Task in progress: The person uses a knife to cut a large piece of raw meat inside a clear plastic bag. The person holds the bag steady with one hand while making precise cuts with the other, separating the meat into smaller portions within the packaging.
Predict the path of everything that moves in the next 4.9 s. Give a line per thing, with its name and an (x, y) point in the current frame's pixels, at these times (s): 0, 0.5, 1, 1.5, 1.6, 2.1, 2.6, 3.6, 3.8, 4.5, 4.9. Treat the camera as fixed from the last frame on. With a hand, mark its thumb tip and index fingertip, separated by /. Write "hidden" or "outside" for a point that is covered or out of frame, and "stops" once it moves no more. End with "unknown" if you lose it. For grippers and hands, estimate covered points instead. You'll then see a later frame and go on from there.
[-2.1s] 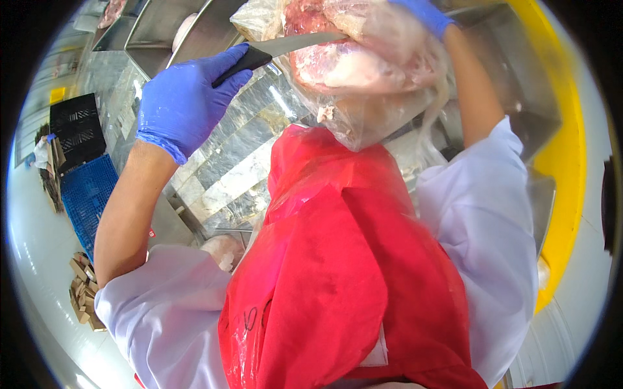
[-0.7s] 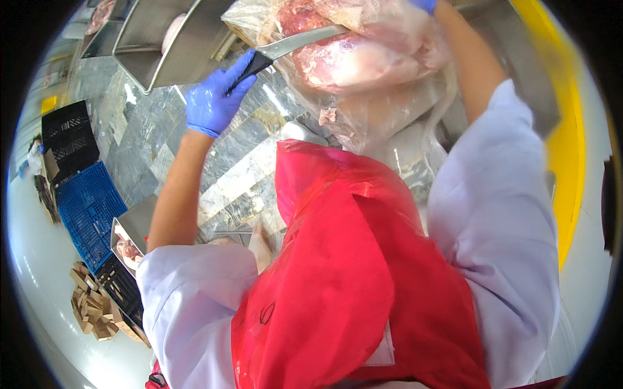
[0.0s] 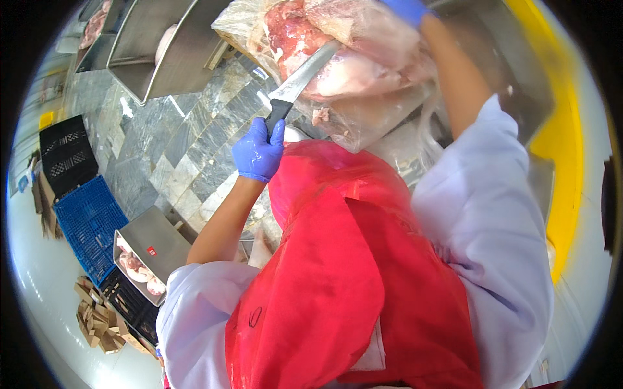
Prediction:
black-handled butcher knife: (295, 85) (270, 62) (262, 87) (266, 102) (261, 105) (270, 68) (317, 59) (317, 92) (317, 95) (341, 85) (290, 115)
large piece of raw meat: (350, 47) (346, 44) (342, 50) (332, 55) (334, 54) (356, 61) (357, 48) (363, 50) (357, 51) (356, 61) (346, 62)
left hand: (281, 123)/(264, 130) (254, 107)/(244, 112) (241, 145)/(234, 147) (239, 153)/(229, 151) (231, 154)/(219, 147) (243, 99)/(232, 69) (295, 99)/(291, 71) (293, 129)/(290, 93) (295, 135)/(291, 96) (322, 115)/(319, 86) (265, 165)/(252, 141)
right hand: outside outside (382, 87)/(368, 61) (347, 26)/(342, 19) (354, 22)/(346, 18) (367, 4)/(379, 12) outside outside outside/(380, 2) (392, 12)/outside (419, 22)/(419, 12)

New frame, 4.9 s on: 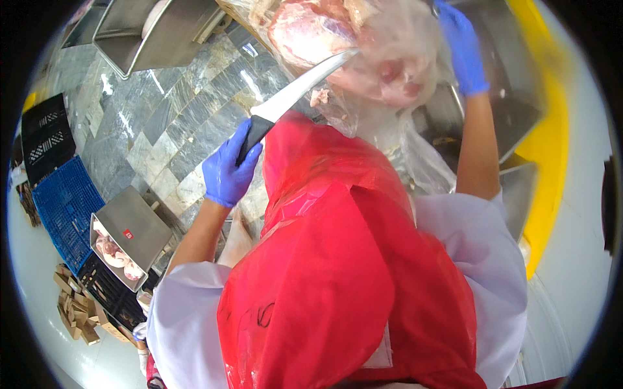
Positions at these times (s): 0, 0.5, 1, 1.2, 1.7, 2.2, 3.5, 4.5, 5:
black-handled butcher knife: (288, 95) (285, 109) (275, 72) (285, 59) (320, 41) (317, 75) (289, 43) (302, 44) (294, 38)
large piece of raw meat: (352, 47) (350, 48) (349, 36) (350, 40) (361, 36) (361, 46) (352, 33) (361, 23) (361, 23)
left hand: (258, 147)/(246, 121) (266, 161)/(250, 141) (243, 121)/(238, 88) (253, 101)/(252, 63) (289, 78)/(282, 42) (290, 120)/(283, 90) (262, 82)/(253, 55) (283, 76)/(272, 51) (273, 71)/(263, 45)
right hand: (434, 20)/(436, 10) (375, 39)/(387, 45) (384, 0)/(393, 3) (392, 5)/(396, 4) outside outside outside (394, 38)/(400, 23) (381, 12)/outside

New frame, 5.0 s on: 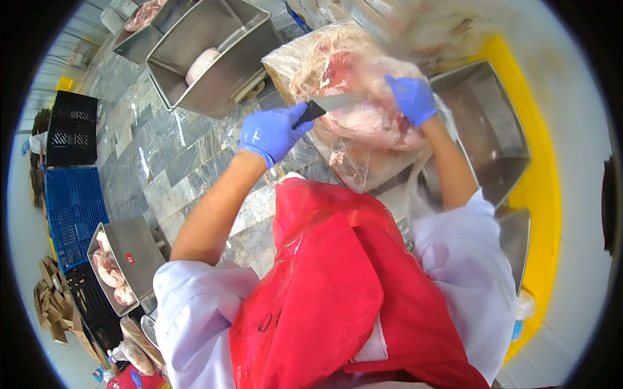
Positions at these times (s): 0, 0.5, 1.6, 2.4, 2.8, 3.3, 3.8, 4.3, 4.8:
black-handled butcher knife: (327, 104) (340, 105) (347, 111) (368, 131) (365, 131) (373, 132) (368, 125) (341, 138) (335, 136)
large piece of raw meat: (372, 99) (375, 104) (365, 119) (358, 112) (359, 106) (364, 103) (360, 106) (363, 109) (372, 112)
left hand: (310, 125)/(305, 106) (317, 123)/(310, 101) (323, 133)/(321, 113) (343, 150)/(341, 125) (345, 155)/(345, 129) (353, 162)/(347, 136) (349, 152)/(343, 128) (314, 172)/(318, 139) (310, 163)/(313, 131)
right hand: (386, 90)/(382, 76) (391, 61)/(404, 74) (393, 46)/(394, 46) (397, 68)/(398, 71) (398, 74)/(400, 76) (393, 61)/(399, 56) (361, 66)/(364, 65) (393, 81)/(407, 87) (400, 81)/(414, 86)

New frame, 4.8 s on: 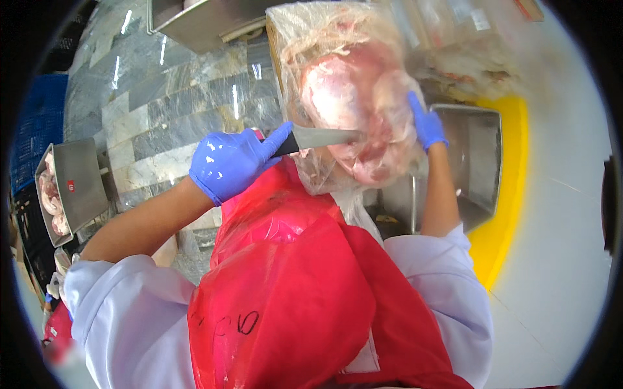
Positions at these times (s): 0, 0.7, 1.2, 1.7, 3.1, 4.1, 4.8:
black-handled butcher knife: (311, 138) (315, 138) (318, 122) (319, 123) (307, 90) (274, 80) (331, 39)
large piece of raw meat: (362, 112) (390, 107) (375, 89) (379, 75) (372, 63) (360, 74) (359, 94)
left hand: (272, 158)/(290, 123) (281, 159)/(288, 133) (293, 151)/(278, 136) (290, 149)/(286, 140) (271, 115)/(270, 101) (223, 108)/(228, 100) (300, 47)/(302, 38)
right hand: (408, 98)/(418, 107) (435, 103)/(436, 118) (423, 83)/(427, 97) (421, 70)/(428, 84) (385, 103)/(404, 86) (397, 84)/(388, 100) (392, 133)/(387, 148)

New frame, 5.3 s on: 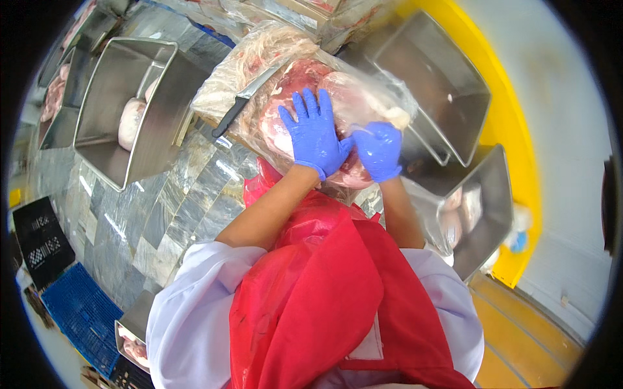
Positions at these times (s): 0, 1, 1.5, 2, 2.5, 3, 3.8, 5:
black-handled butcher knife: (249, 92) (249, 92) (249, 92) (249, 92) (254, 89) (224, 107) (291, 121) (287, 126)
large piece of raw meat: (333, 117) (341, 136) (344, 139) (345, 144) (346, 136) (342, 136) (340, 136) (353, 119)
left hand: (352, 132)/(319, 90) (344, 144)/(336, 137) (343, 142)/(341, 142) (327, 133)/(332, 134) (243, 115)/(229, 108) (210, 143)/(200, 130) (257, 149)/(269, 116) (263, 152)/(259, 130)
right hand: (352, 131)/(361, 141) (354, 139)/(364, 143) (359, 138)/(371, 143) (373, 120)/(386, 126) (386, 103)/(390, 107) (375, 92)/(382, 95) (371, 96)/(379, 83) (368, 88)/(366, 65)

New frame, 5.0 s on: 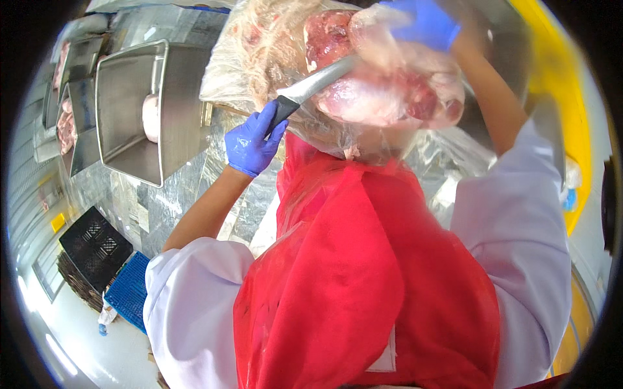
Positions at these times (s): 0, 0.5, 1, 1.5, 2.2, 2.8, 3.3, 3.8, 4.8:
black-handled butcher knife: (306, 88) (343, 74) (407, 58) (366, 51) (248, 130) (251, 99) (258, 50) (299, 14) (217, 127)
large piece of raw meat: (382, 68) (399, 66) (369, 70) (345, 80) (346, 77) (346, 80) (344, 80) (322, 83) (343, 71)
left hand: (284, 124)/(274, 102) (349, 105)/(346, 90) (386, 95)/(378, 67) (348, 96)/(335, 72) (227, 181)/(222, 145) (227, 146)/(227, 110) (213, 58)/(219, 36) (274, 10)/outside (215, 170)/(203, 156)
right hand: (391, 30)/(382, 4) (431, 51)/(445, 33) (413, 39)/(410, 13) (380, 41)/(359, 13) (366, 28)/(347, 5) (354, 13)/(346, 3) (351, 22)/(336, 13) (328, 27)/(317, 17) (312, 11)/(335, 13)

